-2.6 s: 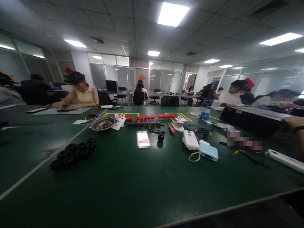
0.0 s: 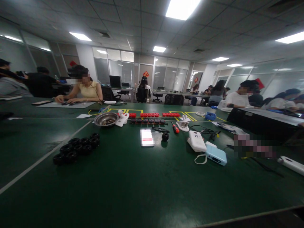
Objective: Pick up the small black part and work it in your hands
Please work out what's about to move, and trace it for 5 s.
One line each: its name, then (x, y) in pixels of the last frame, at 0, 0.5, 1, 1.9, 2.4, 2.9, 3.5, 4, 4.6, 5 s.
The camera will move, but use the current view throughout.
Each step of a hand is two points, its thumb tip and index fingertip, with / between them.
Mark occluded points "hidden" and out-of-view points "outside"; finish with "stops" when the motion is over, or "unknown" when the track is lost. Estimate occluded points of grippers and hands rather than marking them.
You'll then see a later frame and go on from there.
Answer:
black round plastic part: hidden (205, 194) (173, 137) stops
black round plastic part: (95, 137) (95, 137) (95, 137) (96, 130) (109, 135) (147, 169) (149, 145) (147, 151) (150, 152) (152, 153)

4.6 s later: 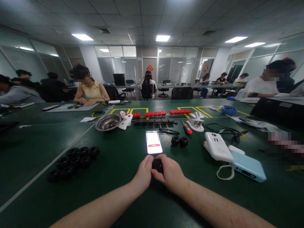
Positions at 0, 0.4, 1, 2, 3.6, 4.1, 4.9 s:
black round plastic part: (157, 165) (159, 167) (176, 194) (156, 158) (162, 171) (165, 174) (153, 162)
left hand: (153, 155)/(155, 164) (154, 157)/(160, 162) (173, 182)/(171, 164) (158, 162)/(159, 159) (159, 160)/(163, 169) (161, 163)/(165, 170) (150, 156)/(154, 164)
right hand: (154, 171)/(155, 161) (186, 138)/(189, 132) (187, 138)/(189, 132) (159, 159)/(159, 159) unknown

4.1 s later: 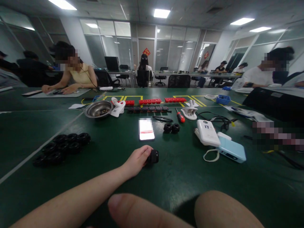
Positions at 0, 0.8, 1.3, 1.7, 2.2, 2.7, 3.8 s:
black round plastic part: (152, 157) (145, 148) (143, 147) (145, 148) (146, 150) (149, 150) (149, 151)
left hand: (151, 148)/(155, 154) (140, 141)/(145, 148) (137, 137)/(142, 144) (140, 140)/(145, 145) (145, 143)/(147, 146) stops

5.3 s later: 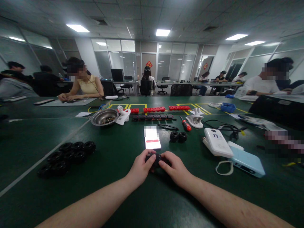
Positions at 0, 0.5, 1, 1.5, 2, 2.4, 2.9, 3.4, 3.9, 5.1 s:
right hand: (159, 162)/(160, 162) (159, 164)/(157, 152) (159, 167)/(155, 152) (161, 165)/(157, 152) (161, 159)/(159, 159) (160, 167)/(158, 149) (160, 164)/(158, 153) (161, 159)/(160, 156) (161, 159)/(159, 154) (159, 164)/(159, 154)

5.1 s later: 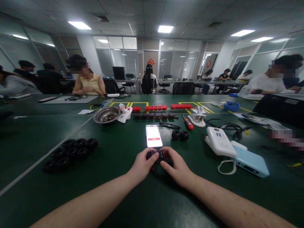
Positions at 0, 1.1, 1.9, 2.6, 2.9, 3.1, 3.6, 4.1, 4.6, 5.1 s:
right hand: (161, 162)/(160, 152) (161, 160)/(163, 161) (161, 164)/(160, 156) (160, 166)/(159, 153) (162, 160)/(160, 153) (161, 160)/(161, 159) (161, 160)/(160, 155) (160, 164)/(159, 154) (159, 164)/(159, 157) (160, 160)/(161, 160)

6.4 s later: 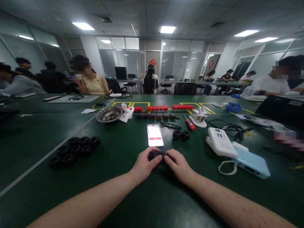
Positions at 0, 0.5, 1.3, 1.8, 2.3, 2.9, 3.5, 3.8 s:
right hand: (163, 156)/(166, 163) (165, 154)/(162, 153) (162, 158)/(161, 151) (161, 160)/(160, 156) (161, 159)/(163, 158) (161, 158)/(161, 159) (161, 159)/(161, 158) (160, 165)/(159, 153)

